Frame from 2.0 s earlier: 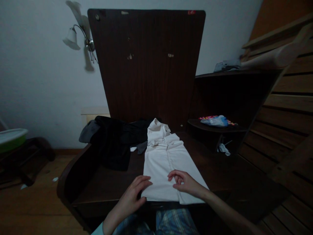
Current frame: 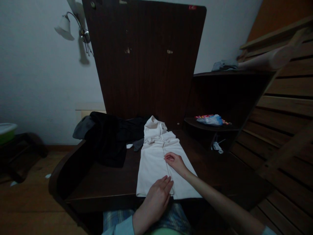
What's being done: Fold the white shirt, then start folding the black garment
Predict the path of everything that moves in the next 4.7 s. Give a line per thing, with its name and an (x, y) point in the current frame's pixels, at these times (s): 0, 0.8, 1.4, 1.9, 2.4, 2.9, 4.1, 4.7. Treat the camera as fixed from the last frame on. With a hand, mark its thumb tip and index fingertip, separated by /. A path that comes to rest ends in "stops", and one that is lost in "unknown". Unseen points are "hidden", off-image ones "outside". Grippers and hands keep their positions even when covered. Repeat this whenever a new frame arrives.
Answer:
white shirt: (162, 160) (164, 159) (165, 160) (164, 161) (165, 166) (170, 182) (164, 156) (166, 164)
left hand: (166, 195)/(175, 183) (142, 194)/(149, 176) (136, 192)/(142, 177) (144, 202)/(151, 182) (144, 200)/(153, 192) (157, 226)/(165, 224) (149, 146)/(149, 147) (148, 179)/(141, 162)
right hand: (165, 160)/(164, 158) (168, 201)/(162, 185) (169, 189)/(163, 186) (182, 202)/(174, 184) (202, 199)/(193, 193) (228, 220)/(219, 219) (182, 147)/(182, 150) (200, 178)/(198, 172)

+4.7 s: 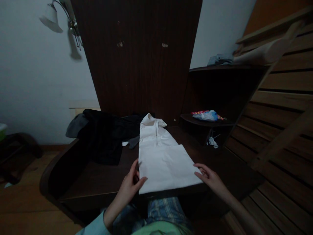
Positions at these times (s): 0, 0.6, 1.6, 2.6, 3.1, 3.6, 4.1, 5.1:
white shirt: (162, 161) (164, 164) (162, 159) (161, 160) (162, 161) (162, 160) (162, 160) (144, 167)
left hand: (144, 176)/(137, 160) (143, 161)/(142, 151) (142, 154)/(145, 146) (145, 183)/(147, 179) (143, 186)/(146, 185) (163, 197)/(168, 178) (158, 189)/(167, 180) (106, 168)/(100, 158)
right hand: (195, 173)/(194, 167) (185, 156)/(183, 151) (181, 150)/(179, 145) (196, 180)/(191, 176) (198, 183)/(193, 176) (177, 196)/(169, 180) (182, 189)/(170, 180) (125, 226)/(120, 197)

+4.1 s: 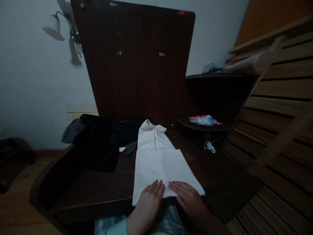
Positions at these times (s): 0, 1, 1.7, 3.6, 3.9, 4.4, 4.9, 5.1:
white shirt: (159, 166) (142, 174) (141, 174) (163, 172) (158, 171) (148, 175) (147, 172) (148, 171)
left hand: (155, 196)/(165, 187) (102, 175)/(96, 164) (122, 183)/(122, 170) (133, 159)/(137, 155) (132, 160)/(137, 159) (135, 148)/(134, 149) (134, 148)/(133, 147) (134, 149)/(134, 145)
right hand: (180, 196)/(168, 187) outside/(115, 206) (165, 142)/(171, 140) (197, 151)/(197, 154) (176, 141)/(174, 141) (149, 173)/(147, 167) (151, 196)/(145, 187) (146, 195)/(142, 188)

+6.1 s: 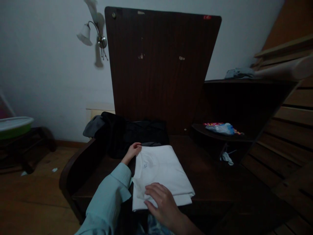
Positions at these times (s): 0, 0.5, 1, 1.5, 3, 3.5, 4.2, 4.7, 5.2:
white shirt: (159, 174) (160, 174) (160, 174) (160, 174) (188, 166) (189, 174) (164, 169) stops
left hand: (141, 147)/(140, 145) (141, 148)/(139, 148) (142, 149)/(140, 149) (142, 147)/(140, 147) (140, 146)/(141, 145) (141, 147)/(142, 146) (139, 155)/(139, 158) (147, 179)/(143, 180) (145, 180)/(139, 184)
right hand: (147, 199)/(143, 194) (146, 192)/(139, 190) (146, 193)/(140, 190) (145, 199)/(138, 197) (192, 165)/(193, 163) (185, 172)/(182, 164) (181, 164)/(179, 160) (196, 179)/(199, 183) (197, 182)/(197, 183)

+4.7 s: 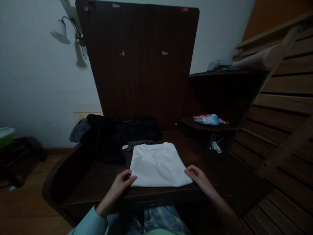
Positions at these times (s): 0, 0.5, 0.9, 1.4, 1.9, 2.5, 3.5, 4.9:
left hand: (137, 177)/(135, 179) (135, 178)/(130, 183) (134, 180)/(130, 184) (133, 183)/(133, 187) (132, 191)/(128, 193) (133, 175)/(130, 182) (134, 174)/(128, 181) (132, 164)/(130, 169)
right hand: (184, 170)/(188, 174) (186, 173)/(187, 174) (186, 175)/(190, 177) (190, 178)/(190, 179) (191, 180)/(192, 180) (186, 170)/(189, 173) (183, 170)/(185, 172) (176, 158)/(174, 157)

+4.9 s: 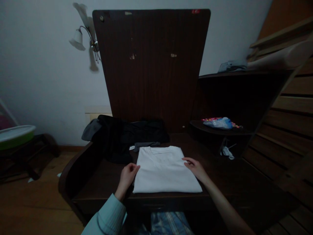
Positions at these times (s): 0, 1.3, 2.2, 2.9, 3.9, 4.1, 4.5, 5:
left hand: (140, 165)/(137, 170) (139, 184)/(138, 186) (138, 183)/(138, 184) (138, 171)/(138, 175) (145, 149)/(140, 152) (143, 147)/(140, 149) (142, 148)/(140, 146) (142, 150)/(141, 143)
right hand: (184, 162)/(182, 160) (196, 181)/(194, 180) (192, 174)/(195, 178) (192, 166)/(196, 174) (181, 151)/(180, 149) (182, 151)/(183, 150) (181, 152)/(178, 151) (180, 152)/(176, 151)

